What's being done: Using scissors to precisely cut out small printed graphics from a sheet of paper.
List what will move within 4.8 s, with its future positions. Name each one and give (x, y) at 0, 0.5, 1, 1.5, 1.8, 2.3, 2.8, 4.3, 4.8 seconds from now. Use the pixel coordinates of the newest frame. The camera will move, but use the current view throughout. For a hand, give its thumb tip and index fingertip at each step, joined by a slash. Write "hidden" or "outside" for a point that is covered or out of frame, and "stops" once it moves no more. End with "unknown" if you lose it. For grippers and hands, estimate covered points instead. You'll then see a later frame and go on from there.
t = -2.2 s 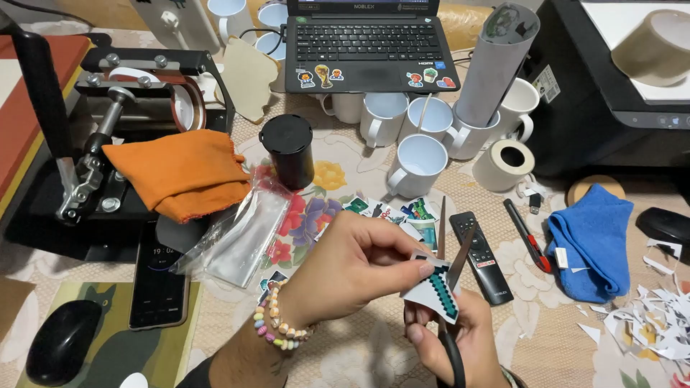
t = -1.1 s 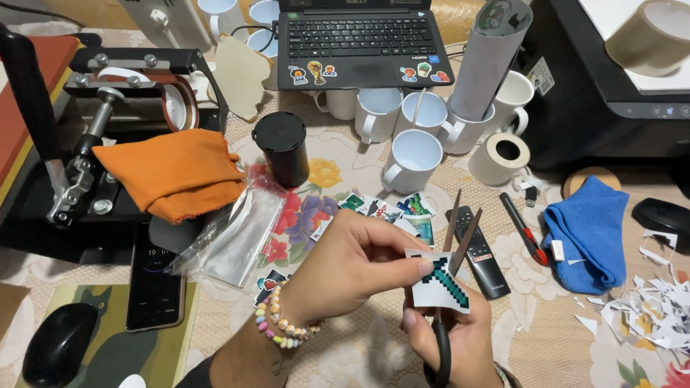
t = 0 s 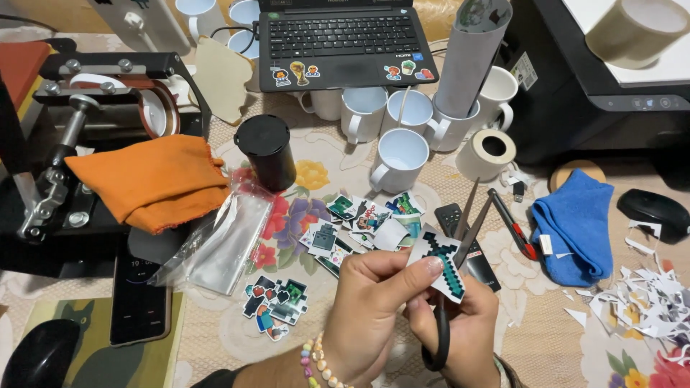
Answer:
black-handled scissors: (450, 278) (455, 280) (444, 280) (444, 274) (445, 274) (439, 289) (454, 272) (441, 290) (443, 286)
pixel sword paper sticker: (441, 264) (438, 262) (415, 235) (423, 247) (424, 247) (402, 257) (425, 235) (415, 250) (418, 250)
left hand: (438, 265)/(430, 293) (441, 265)/(439, 278) (416, 235)/(408, 244) (424, 245)/(422, 249) (425, 249)/(418, 255) (408, 257)/(395, 260) (429, 242)/(422, 287) (411, 261)/(400, 266) (413, 270)/(419, 230)
right hand: (414, 295)/(422, 306) (418, 292)/(421, 287) (413, 306)/(429, 310) (413, 296)/(427, 304) (413, 294)/(428, 303) (416, 315)/(434, 319) (420, 296)/(440, 308) (415, 316)/(435, 315) (414, 311)/(436, 313)

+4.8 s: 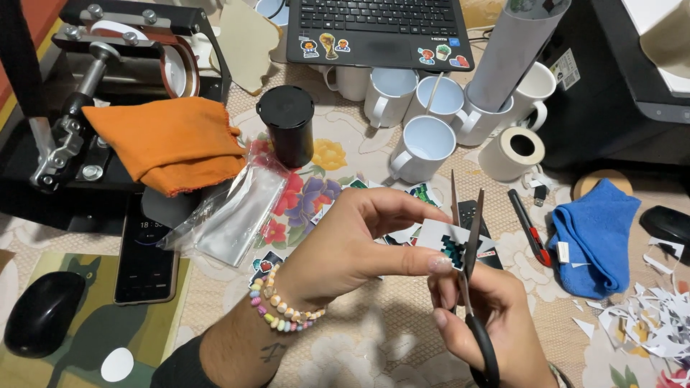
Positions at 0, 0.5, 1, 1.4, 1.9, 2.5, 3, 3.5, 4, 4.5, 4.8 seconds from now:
black-handled scissors: (465, 286) (457, 286) (463, 280) (467, 276) (470, 275) (473, 274) (465, 278) (463, 280) (478, 273) (484, 275) (486, 275)
pixel sword paper sticker: (447, 246) (436, 254) (447, 256) (456, 262) (462, 267) (468, 270) (444, 257) (435, 251) (463, 244) (470, 251) (470, 249)
left hand: (442, 267)/(450, 225) (445, 241)/(447, 238) (447, 246)/(448, 243) (453, 249)/(449, 251) (457, 256)/(454, 260) (458, 264)/(454, 263) (444, 240)/(454, 233) (441, 233)/(447, 226) (461, 254)/(461, 272) (467, 260)/(470, 270) (472, 255)/(463, 281)
right hand: (432, 308)/(453, 312) (428, 306)/(445, 310) (428, 302)/(447, 309) (429, 300)/(436, 307) (432, 295)/(439, 307) (431, 295)/(440, 312) (428, 300)/(446, 309) (426, 300)/(448, 311) (442, 286)/(450, 293) (445, 286)/(454, 291) (447, 284)/(466, 299)

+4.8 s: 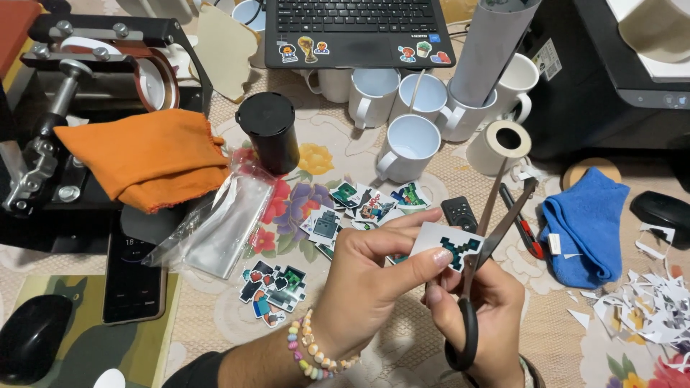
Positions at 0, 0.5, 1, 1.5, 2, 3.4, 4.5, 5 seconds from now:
black-handled scissors: (470, 272) (450, 275) (445, 277) (448, 281) (474, 271) (455, 281) (435, 284) (430, 284)
pixel sword paper sticker: (447, 248) (415, 231) (418, 221) (427, 233) (463, 219) (441, 235) (429, 234) (438, 242)
left hand: (450, 254)/(442, 281) (419, 227)/(419, 211) (426, 231)/(424, 234) (434, 237)/(422, 283) (409, 222)/(430, 217) (440, 245)/(422, 290) (416, 246)/(410, 239) (421, 245)/(419, 238)
right hand: (432, 283)/(451, 297) (415, 298)/(436, 308) (408, 301)/(432, 312) (412, 301)/(437, 312) (432, 286)/(456, 297) (416, 296)/(438, 310) (403, 318)/(429, 323) (399, 319)/(423, 321)

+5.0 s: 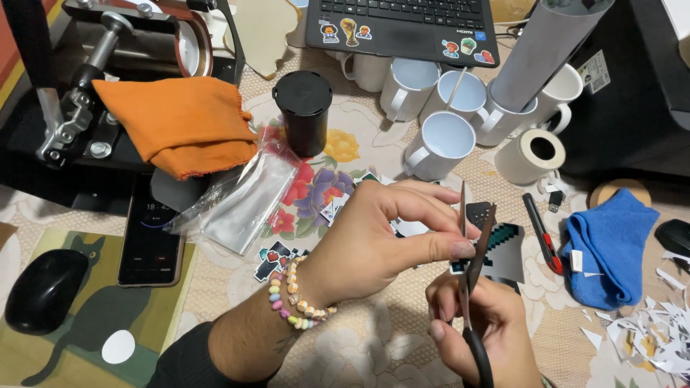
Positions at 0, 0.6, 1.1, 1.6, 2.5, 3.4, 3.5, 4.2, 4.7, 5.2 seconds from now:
black-handled scissors: (465, 289) (469, 288) (470, 286) (465, 289) (483, 285) (479, 281) (482, 280) (487, 281) (486, 282) (491, 275)
pixel sword paper sticker: (487, 248) (483, 241) (483, 236) (474, 241) (472, 250) (467, 249) (471, 247) (476, 245) (474, 243) (488, 239)
left hand: (469, 249)/(466, 241) (466, 252)/(463, 245) (464, 252)/(460, 249) (473, 261)/(456, 245) (465, 253)/(473, 245) (461, 254)/(469, 248) (467, 253)/(473, 248) (471, 246)/(452, 256) (469, 242)/(448, 249) (492, 256)/(481, 287)
right hand: (430, 321)/(453, 325) (432, 315)/(456, 320) (434, 311)/(458, 319) (432, 315)/(455, 322) (444, 310)/(461, 319) (441, 308)/(464, 319) (441, 303)/(464, 317) (443, 304)/(460, 316) (441, 304)/(466, 323) (448, 289)/(464, 309)

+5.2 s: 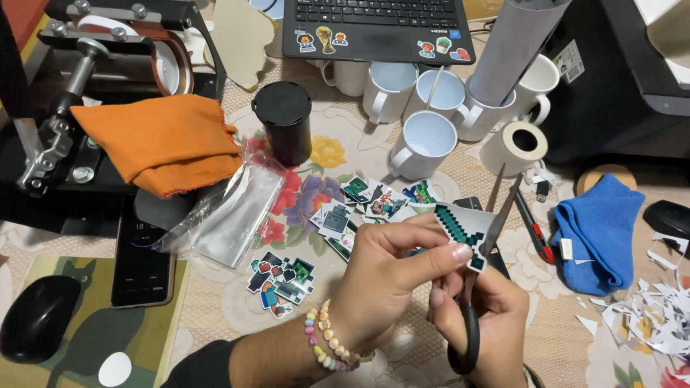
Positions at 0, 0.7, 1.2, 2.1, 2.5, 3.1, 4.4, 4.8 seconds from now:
black-handled scissors: (474, 269) (481, 276) (465, 279) (469, 279) (470, 278) (463, 285) stops
pixel sword paper sticker: (463, 235) (472, 229) (462, 227) (478, 236) (481, 241) (471, 252) (467, 248) (458, 250)
left hand: (468, 251)/(459, 282) (460, 247)/(457, 240) (446, 230)/(453, 217) (464, 242)/(454, 281) (463, 245)/(460, 266) (442, 256)/(438, 250) (446, 247)/(442, 247) (450, 249)/(450, 247)
right hand: (434, 287)/(451, 305) (440, 296)/(458, 311) (429, 306)/(450, 318) (430, 299)/(448, 311) (432, 299)/(451, 311) (430, 318)/(451, 324) (431, 311)/(453, 319) (428, 308)/(452, 321)

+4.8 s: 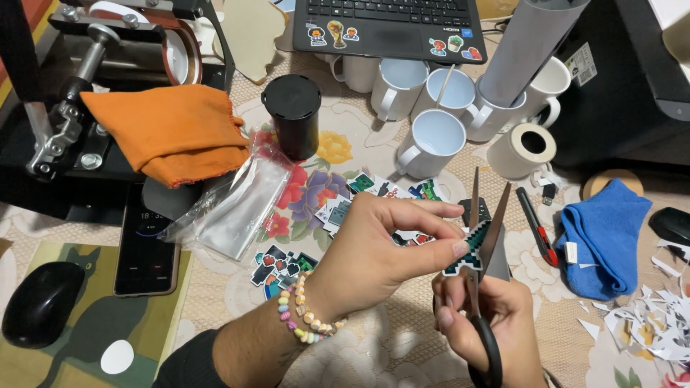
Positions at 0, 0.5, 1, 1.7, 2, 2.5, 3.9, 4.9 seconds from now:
black-handled scissors: (473, 280) (475, 274) (473, 273) (458, 277) (464, 274) (464, 275) (467, 279) (483, 280)
pixel sword paper sticker: (470, 249) (474, 247) (476, 246) (454, 253) (458, 266) (458, 267) (454, 282) (464, 270)
left hand: (462, 248)/(462, 245) (466, 251)/(465, 245) (465, 250)/(467, 246) (458, 230)/(456, 229) (463, 245)/(463, 239) (463, 246)/(463, 242) (466, 263)/(458, 263) (481, 266)/(473, 258)
right hand: (436, 306)/(459, 320) (437, 295)/(451, 310) (435, 293)/(449, 308) (423, 299)/(437, 311) (429, 293)/(435, 295) (429, 294)/(435, 297) (442, 304)/(439, 291) (448, 304)/(465, 314)

